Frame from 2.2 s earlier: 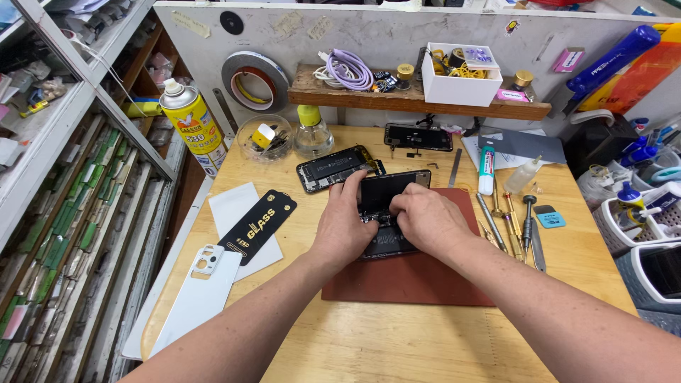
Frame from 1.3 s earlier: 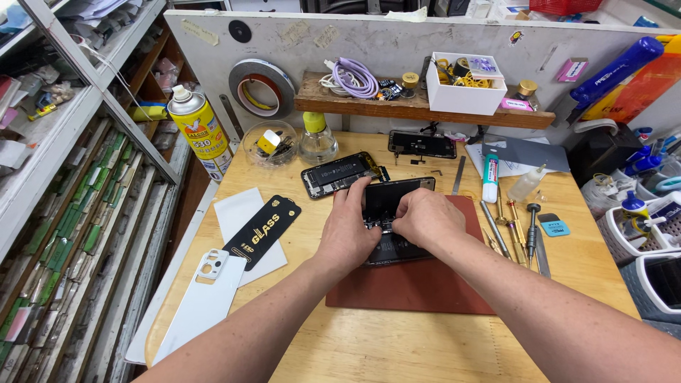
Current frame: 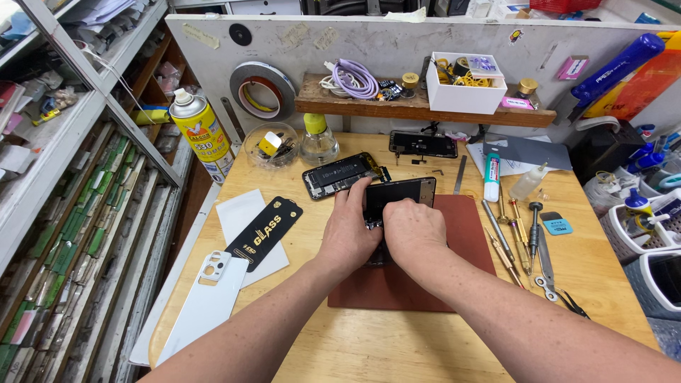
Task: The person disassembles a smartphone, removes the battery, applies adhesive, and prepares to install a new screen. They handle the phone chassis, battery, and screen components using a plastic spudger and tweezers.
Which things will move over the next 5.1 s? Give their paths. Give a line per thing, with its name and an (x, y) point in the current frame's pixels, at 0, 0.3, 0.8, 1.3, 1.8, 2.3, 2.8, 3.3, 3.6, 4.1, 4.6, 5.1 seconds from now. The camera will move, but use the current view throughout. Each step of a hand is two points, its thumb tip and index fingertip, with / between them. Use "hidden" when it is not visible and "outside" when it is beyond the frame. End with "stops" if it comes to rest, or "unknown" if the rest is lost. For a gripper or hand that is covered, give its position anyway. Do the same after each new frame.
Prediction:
open phone chassis with battery: (381, 253) (393, 244) (390, 245) (382, 247) (381, 247) (382, 249) (379, 249) (387, 247) stops
left hand: (378, 230)/(367, 177) (375, 233)/(367, 178) (358, 211)/(367, 179) (360, 198)/(370, 195) (357, 199)/(366, 198) (357, 199)/(367, 197) (355, 193)/(367, 198) (355, 191)/(367, 196) (355, 192)/(367, 195) (357, 193)/(368, 197) (368, 226)/(361, 178) (375, 231)/(362, 169)
right hand: (404, 228)/(401, 227) (407, 223)/(404, 219) (406, 227)/(400, 219) (387, 233)/(383, 228) (388, 235)/(384, 226) (384, 234)/(387, 230) (380, 233)/(376, 228) (391, 233)/(392, 225) (388, 231)/(392, 225) (391, 230)/(399, 226) (396, 230)/(396, 224) (393, 225)/(397, 217)

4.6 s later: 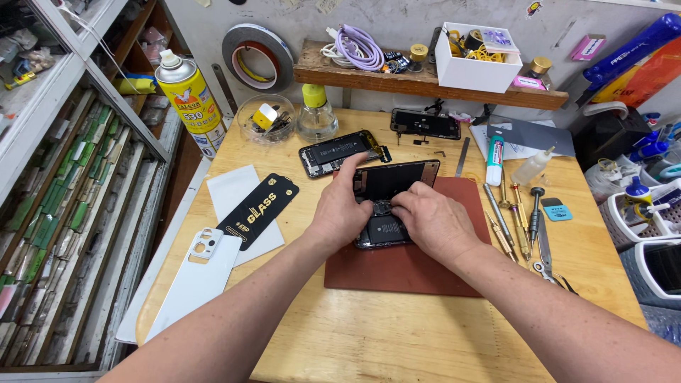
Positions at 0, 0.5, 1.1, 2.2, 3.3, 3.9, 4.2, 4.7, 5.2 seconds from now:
phone screen assembly with metal backplate: (395, 179) (396, 178) (396, 179) (396, 179) (394, 180) (390, 174) (390, 174) (383, 172) (372, 166)
left hand: (367, 206)/(362, 155) (375, 211)/(364, 146) (376, 211)/(365, 145) (374, 213)/(364, 147) (364, 189)/(369, 180) (362, 183)/(367, 170) (360, 187)/(364, 175) (357, 183)/(359, 171) (346, 179)/(349, 168)
right hand: (396, 211)/(396, 205) (394, 206)/(398, 197) (406, 206)/(407, 200) (391, 219)/(390, 214) (419, 209)/(420, 205) (410, 204)/(406, 209) (399, 203)/(400, 206) (401, 191)/(406, 195) (400, 195)/(396, 194)

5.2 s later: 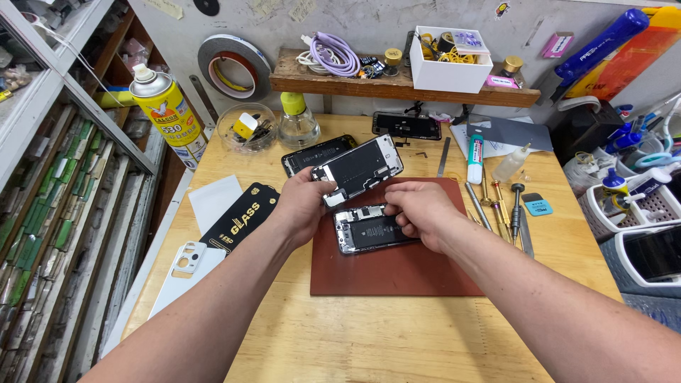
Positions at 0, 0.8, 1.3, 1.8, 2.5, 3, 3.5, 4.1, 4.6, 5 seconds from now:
phone screen assembly with metal backplate: (358, 169) (348, 153) (317, 133) (273, 148) (222, 187) (271, 206) (268, 220) stops
left hand: (333, 183)/(336, 172) (325, 171)/(325, 161) (298, 155)/(301, 146) (255, 170)/(251, 156) (197, 154)/(202, 152) (263, 181)/(258, 178) (323, 166)/(334, 168) (352, 176)/(360, 192) (354, 184)/(357, 192) (368, 179)/(375, 190)
right hand: (388, 197)/(384, 196) (358, 192)/(356, 195) (364, 180)/(364, 177) (401, 172)/(402, 178) (422, 62)/(416, 77) (398, 163)/(391, 166) (393, 163)/(384, 148) (391, 174)/(371, 146) (421, 172)/(390, 145) (423, 167)/(388, 152)

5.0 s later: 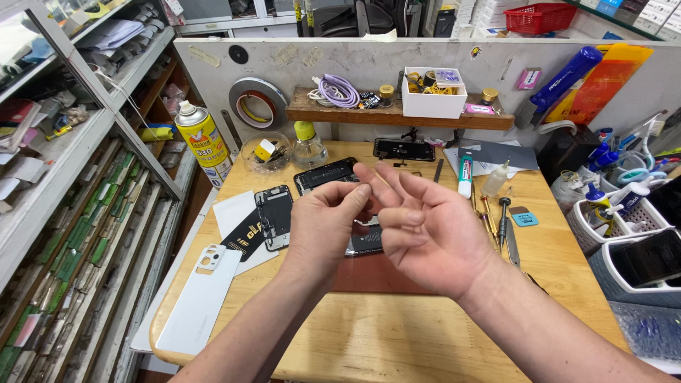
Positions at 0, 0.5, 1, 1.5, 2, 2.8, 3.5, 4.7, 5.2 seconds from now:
open phone chassis with battery: (368, 238) (368, 238) (380, 234) (380, 229) (378, 212) (377, 201) (367, 207) (373, 211) (381, 214)
left hand: (366, 186)/(372, 196) (328, 220)/(336, 236) (294, 188)/(295, 207) (263, 196)/(263, 190) (160, 203)/(146, 213) (355, 199)/(383, 211) (345, 203)/(378, 214) (347, 194)/(381, 200) (341, 193)/(371, 198)
right hand: (408, 175)/(380, 164) (427, 230)/(421, 218) (384, 261)/(381, 201) (385, 258)/(391, 211) (371, 226)/(402, 184) (368, 219)/(400, 173) (364, 225)/(387, 182) (364, 224)/(389, 168) (400, 201)/(396, 187)

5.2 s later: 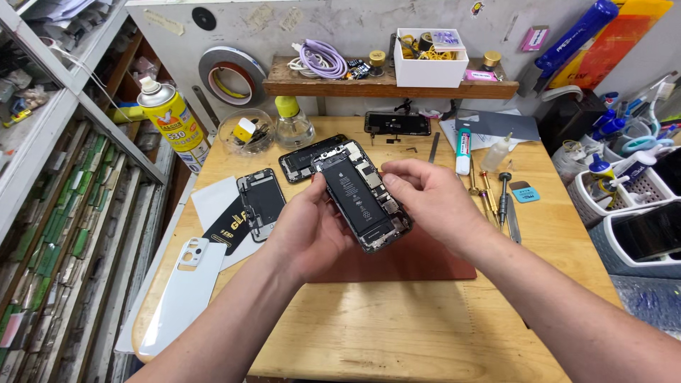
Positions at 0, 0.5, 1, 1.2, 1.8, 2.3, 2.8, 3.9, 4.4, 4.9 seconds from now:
open phone chassis with battery: (362, 197) (354, 197) (367, 193) (370, 204) (351, 209) (375, 216) (368, 216) stops
left hand: (317, 174)/(351, 178) (314, 174)/(348, 181) (325, 169)/(361, 176) (331, 177)/(366, 184) (315, 193)/(342, 191) (347, 220)/(360, 230) (350, 245)/(349, 239) (329, 275)/(334, 285) (279, 267)/(270, 240) (324, 256)/(328, 258)
right hand: (383, 180)/(378, 164) (465, 132)/(451, 150) (385, 167)/(383, 172) (391, 178)/(393, 184) (481, 146)/(477, 165) (408, 205)/(409, 224) (361, 228)/(347, 254) (333, 279)/(359, 277) (361, 253)/(354, 245) (386, 249)/(395, 183)

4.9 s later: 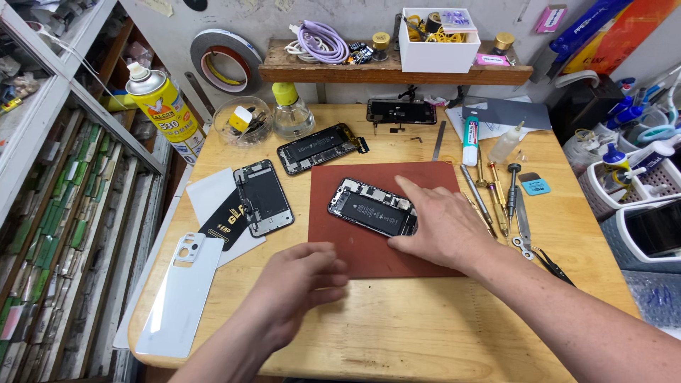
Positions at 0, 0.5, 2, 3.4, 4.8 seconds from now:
open phone chassis with battery: (372, 209) (362, 194) (374, 198) (377, 214) (377, 190)
left hand: (330, 250)/(334, 251) (353, 208)/(365, 195) (365, 236)/(365, 188) (364, 217)/(366, 213) (341, 177)/(344, 163)
right hand: (394, 243)/(405, 174) (401, 191)/(390, 185) (384, 216)/(379, 201) (390, 221)/(383, 214) (409, 183)/(405, 139)

